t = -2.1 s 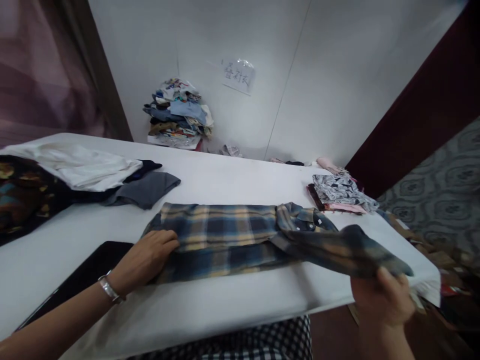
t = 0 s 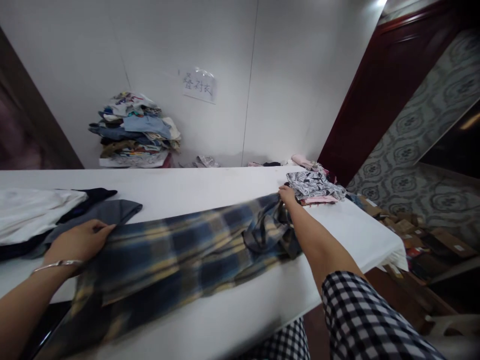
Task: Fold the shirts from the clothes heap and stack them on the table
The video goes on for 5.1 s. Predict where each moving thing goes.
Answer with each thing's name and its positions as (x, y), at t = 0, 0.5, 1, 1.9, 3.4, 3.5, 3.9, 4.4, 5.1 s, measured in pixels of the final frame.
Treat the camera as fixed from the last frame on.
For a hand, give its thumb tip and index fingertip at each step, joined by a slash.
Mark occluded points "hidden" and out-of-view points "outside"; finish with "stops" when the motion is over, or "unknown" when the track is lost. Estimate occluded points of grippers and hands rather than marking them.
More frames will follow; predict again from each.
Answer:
blue and yellow plaid shirt: (199, 255) (196, 259) (214, 257) (218, 256) (217, 256) (216, 255) (220, 253) (213, 259) (223, 264)

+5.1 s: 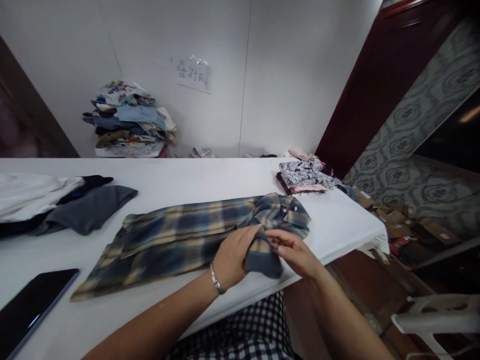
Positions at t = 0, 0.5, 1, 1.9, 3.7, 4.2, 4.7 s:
blue and yellow plaid shirt: (206, 238) (208, 235) (209, 235) (210, 235) (206, 238) (206, 232) (211, 229)
left hand: (258, 256)/(264, 230) (224, 221)/(227, 218) (158, 222)/(163, 214) (164, 234)/(150, 213) unknown
right hand: (277, 241)/(269, 234) (275, 224)/(266, 209) (273, 204)/(269, 205) (272, 199)/(270, 193) (275, 197)/(271, 195) (267, 194)/(265, 188) (253, 212)/(254, 203)

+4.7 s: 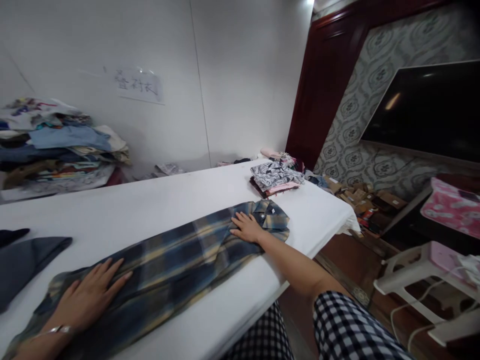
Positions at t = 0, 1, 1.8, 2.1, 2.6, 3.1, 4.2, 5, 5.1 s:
blue and yellow plaid shirt: (184, 260) (219, 252) (232, 242) (226, 245) (218, 250) (216, 253) (233, 243) (229, 241) (229, 242)
left hand: (115, 295)/(130, 279) (101, 270)/(90, 285) (166, 255)/(161, 262) (158, 261)/(155, 253) (157, 264)/(149, 246) (159, 273)/(152, 264) (207, 229)/(197, 221) (206, 237)/(190, 232) (205, 235)/(188, 224)
right hand: (230, 228)/(230, 217) (181, 276)/(180, 258) (180, 276)/(177, 253) (180, 252)/(174, 247) (144, 229)/(151, 231) (140, 244)/(146, 226) (239, 219)/(223, 233) (237, 244)/(229, 229) (235, 244)/(228, 227)

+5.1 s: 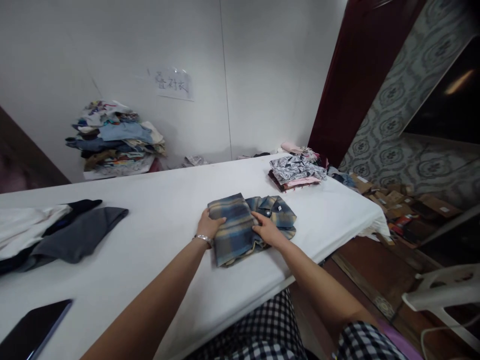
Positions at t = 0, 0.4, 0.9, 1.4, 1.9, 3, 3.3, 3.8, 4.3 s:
blue and yellow plaid shirt: (246, 226) (240, 227) (240, 229) (240, 229) (241, 229) (220, 179) (219, 234) stops
left hand: (225, 217)/(211, 206) (218, 225)/(207, 214) (221, 221)/(210, 214) (216, 225)/(206, 215) (216, 206)/(208, 197) (191, 199)/(182, 196) (188, 269)/(185, 268) (192, 231)/(190, 232) (194, 236)/(191, 238)
right hand: (251, 229)/(246, 213) (245, 233)/(242, 221) (247, 234)/(242, 225) (247, 231)/(243, 221) (267, 253)/(265, 252) (253, 195)/(249, 190) (256, 245)/(246, 245) (249, 220)/(248, 211) (246, 228)/(250, 215)

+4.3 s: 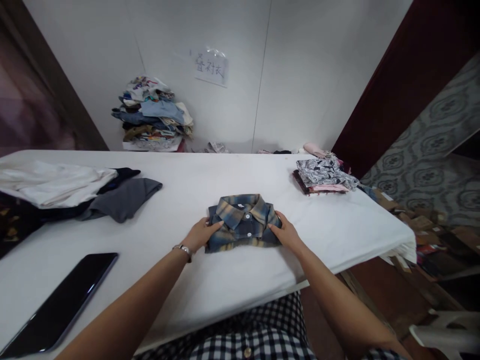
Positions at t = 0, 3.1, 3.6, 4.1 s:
blue and yellow plaid shirt: (242, 224) (329, 160) (325, 167) (316, 179)
right hand: (270, 224)/(274, 211) (329, 151)/(332, 147) unknown

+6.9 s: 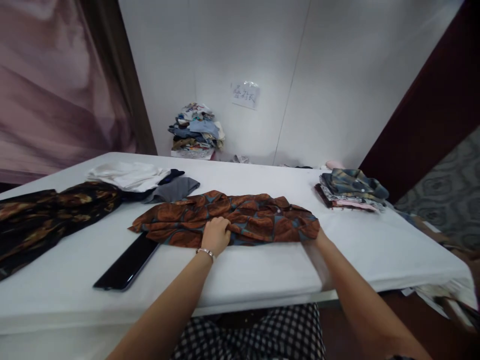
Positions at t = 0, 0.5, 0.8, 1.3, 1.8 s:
rust and teal patterned shirt: (229, 219) (221, 223) (223, 227) (233, 218) (243, 220)
left hand: (228, 231)/(231, 228) (258, 270)/(255, 267) (256, 270)/(253, 265) (252, 257)/(249, 255) (236, 245)/(235, 247)

